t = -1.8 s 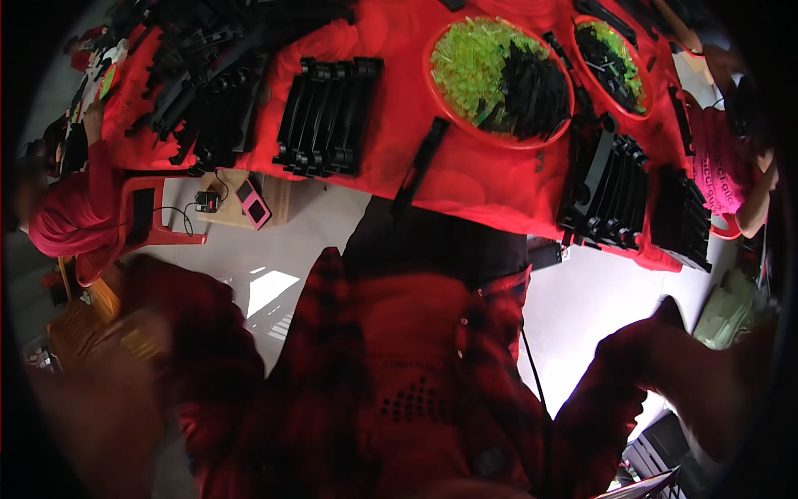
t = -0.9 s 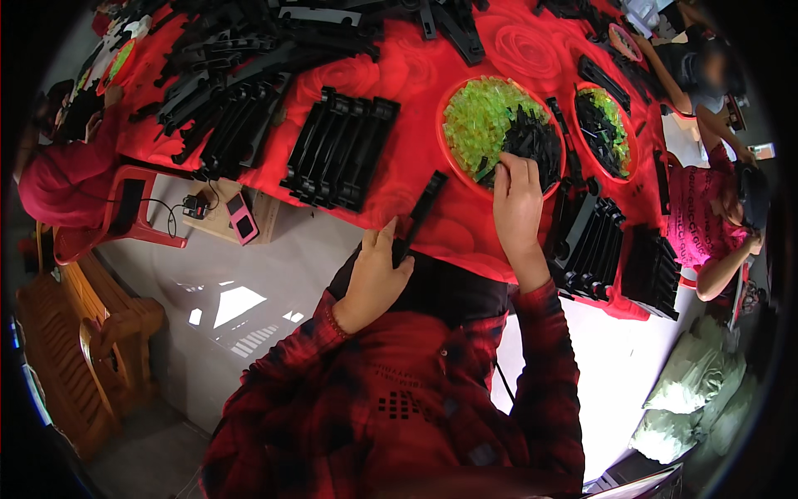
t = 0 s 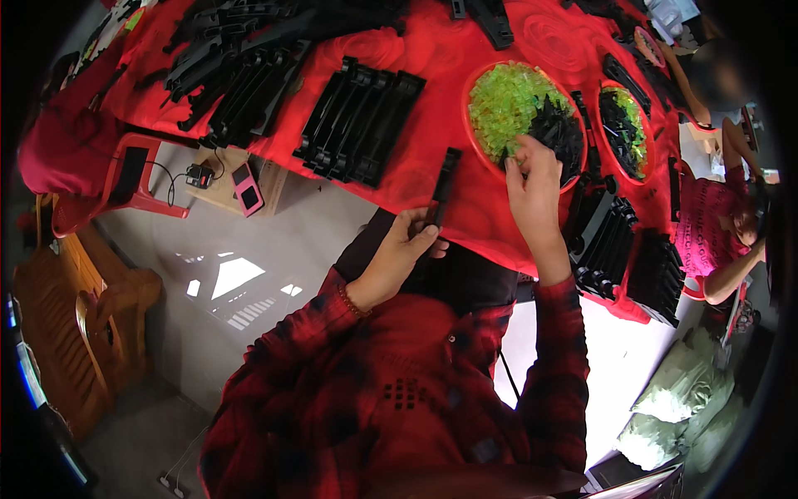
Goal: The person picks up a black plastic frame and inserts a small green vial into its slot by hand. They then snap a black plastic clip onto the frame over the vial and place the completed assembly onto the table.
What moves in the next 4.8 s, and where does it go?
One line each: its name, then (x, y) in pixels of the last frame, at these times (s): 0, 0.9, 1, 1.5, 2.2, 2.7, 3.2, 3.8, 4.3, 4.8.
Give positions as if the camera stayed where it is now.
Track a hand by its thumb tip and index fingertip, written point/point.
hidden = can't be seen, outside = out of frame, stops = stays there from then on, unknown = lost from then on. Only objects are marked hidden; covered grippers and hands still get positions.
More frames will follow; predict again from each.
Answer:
long black plastic frame: (439, 202) (457, 217) (457, 218) (456, 219) (456, 219) (461, 218) (461, 220) (461, 220) (465, 217) (468, 218)
left hand: (432, 227)/(434, 215) (450, 253)/(451, 226) (451, 254)/(452, 227) (451, 255)/(451, 228) (453, 256)/(451, 231) (455, 256)/(453, 230) (456, 256)/(454, 226) (456, 257)/(455, 229) (460, 259)/(461, 212) (466, 260)/(469, 202)
right hand: (515, 163)/(517, 141) (461, 216)/(465, 209) (462, 217)/(465, 213) (458, 222)/(460, 216) (459, 225)/(458, 217) (465, 232)/(476, 210) (473, 223)/(478, 214) (464, 235)/(466, 226) (460, 230)/(469, 214) (466, 227)/(472, 222)

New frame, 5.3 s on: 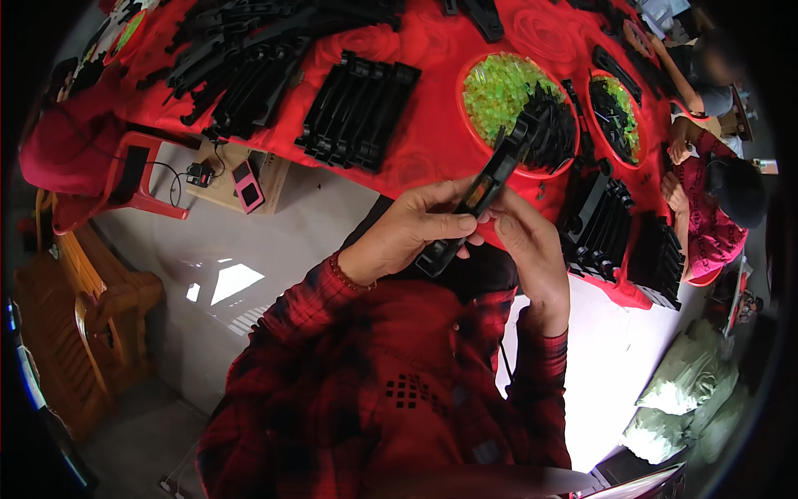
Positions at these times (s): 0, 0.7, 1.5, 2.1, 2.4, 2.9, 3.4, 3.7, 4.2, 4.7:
long black plastic frame: (478, 195) (484, 198) (474, 194) (473, 196) (476, 197) (483, 201) (479, 197) (481, 197) (461, 197) (459, 199)
small green vial: (476, 195) (482, 200) hidden hidden hidden (480, 202) (477, 196) (480, 196) (459, 194) (454, 201)
left hand: (475, 220)/(490, 186) (475, 237)/(485, 182) (471, 238)/(476, 172) (469, 231)/(469, 185) (472, 234)/(475, 189) (478, 241)/(483, 191) (474, 234)/(478, 191) (474, 236)/(474, 195) (466, 225)/(455, 200) (456, 215)/(447, 206)
right hand: (499, 220)/(483, 185) (494, 216)/(493, 181) (474, 192)/(476, 185) (468, 206)/(472, 193) (469, 205)/(476, 195) (478, 214)/(478, 187) (495, 207)/(479, 184) (494, 209)/(480, 184) (475, 202)/(456, 199) (479, 202)/(462, 206)

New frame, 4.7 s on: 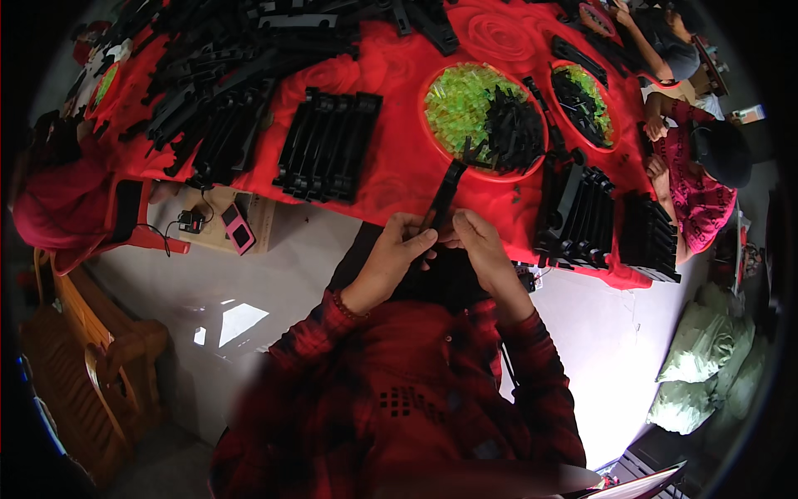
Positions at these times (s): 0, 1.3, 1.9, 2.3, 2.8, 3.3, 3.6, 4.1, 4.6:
long black plastic frame: (434, 216) (427, 212) (426, 211) (424, 213) (422, 210) stops
small black plastic clip: hidden hidden (469, 146) (471, 142) (490, 152) (465, 192) (452, 223) (456, 226) (454, 232)
left hand: (433, 231)/(425, 224) (426, 230)/(419, 224) (433, 240)/(409, 220) (430, 245)/(403, 223) (432, 246)/(401, 222) (405, 235)/(387, 216) (436, 229)/(452, 242) (442, 235)/(447, 243) (445, 242)/(445, 240)
right hand: (455, 215)/(439, 221) (489, 155)/(490, 146) (463, 152)/(475, 146) (467, 147)/(477, 141) (499, 142)/(494, 143) (480, 176)/(473, 176) (459, 210)/(453, 207) (467, 208)/(454, 205) (462, 218)/(455, 216)

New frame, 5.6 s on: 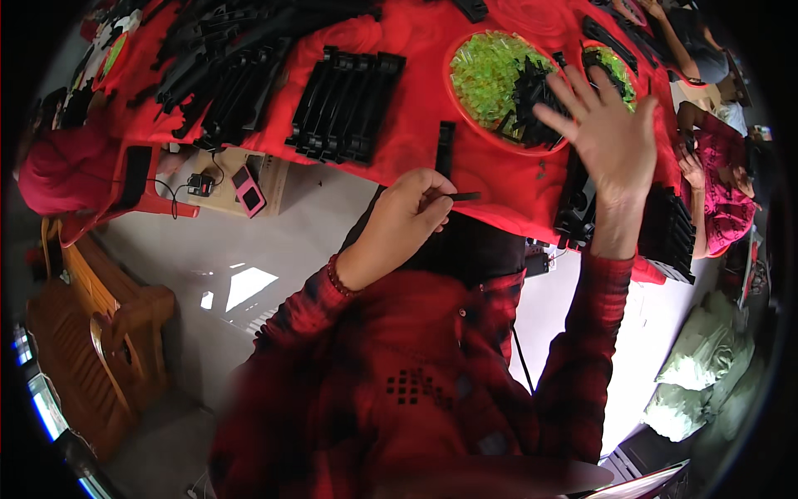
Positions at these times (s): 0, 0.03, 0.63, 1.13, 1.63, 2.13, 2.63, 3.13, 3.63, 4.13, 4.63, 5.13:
long black plastic frame: (443, 173) (443, 173) (443, 173) (443, 173) (440, 179) (434, 190) (429, 194) (437, 194) (463, 195) (459, 207) stops
small green vial: hidden hidden hidden hidden hidden (430, 194) (426, 195) (436, 193) (458, 197) hidden hidden hidden
small black plastic clip: (461, 196) (462, 196) (471, 201) (468, 217) (476, 187) (477, 180) (478, 178) hidden hidden hidden hidden hidden
left hand: (447, 201)/(448, 193) (447, 202)/(448, 194) (459, 208)/(462, 197) (462, 227)/(460, 222) (438, 206)/(436, 207) (429, 216)/(430, 210) (424, 212)/(428, 210) (408, 200)/(435, 209) (433, 197)/(459, 206) (437, 208)/(454, 215) (437, 205)/(449, 217) (433, 203)/(450, 215)
right hand: (654, 99)/(588, 68) (641, 101)/(576, 74) (483, 215)/(475, 213) (469, 220)/(473, 218) (489, 172)/(485, 177) (490, 168)/(491, 165) (495, 180)/(495, 167) (484, 180)/(492, 173) (498, 226)/(487, 206) (469, 238)/(462, 208) (466, 234)/(459, 205) (454, 237)/(455, 207)

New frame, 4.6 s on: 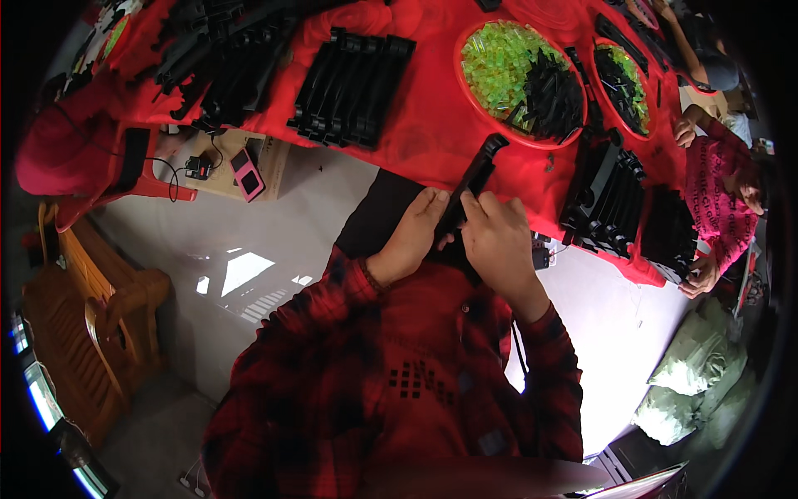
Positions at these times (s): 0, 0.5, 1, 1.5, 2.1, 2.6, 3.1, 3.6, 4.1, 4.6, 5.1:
small black plastic clip: hidden hidden hidden (498, 206) (480, 194) (470, 192) (468, 200) stops
right hand: (472, 222)/(467, 192) (459, 225)/(462, 194) (468, 217)/(465, 194) (505, 187)/(502, 174) (495, 185)/(494, 180) (483, 187)/(487, 186) stops

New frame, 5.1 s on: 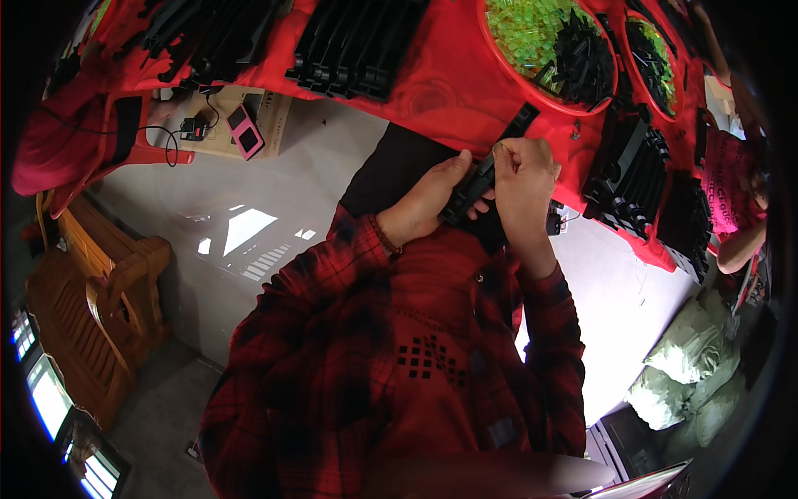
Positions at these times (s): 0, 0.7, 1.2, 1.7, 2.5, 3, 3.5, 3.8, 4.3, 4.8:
long black plastic frame: (486, 167) (492, 160) (494, 161) (492, 158) (500, 171) (494, 171) (495, 182) (502, 162) (507, 171) (509, 169)
small black plastic clip: (486, 165) (490, 157) (495, 157) hidden hidden hidden hidden (503, 158) (505, 168) (509, 165)
left hand: (468, 157)/(486, 171) (493, 167)/(486, 166) (491, 168)/(483, 164) (489, 166)/(482, 167) (497, 171)/(497, 178) (490, 170)/(488, 176) (493, 180)/(492, 192) (497, 166)/(496, 178) (497, 181)/(498, 183) (492, 184)/(511, 176)
right hand: (499, 148)/(503, 150) (503, 148)/(503, 149) (523, 156)/(522, 144) (508, 153)/(519, 132) (498, 181)/(526, 157) (490, 183)/(519, 162) (486, 199)/(517, 180) (501, 170)/(525, 151) (515, 176)/(540, 156) (530, 159)/(541, 150)

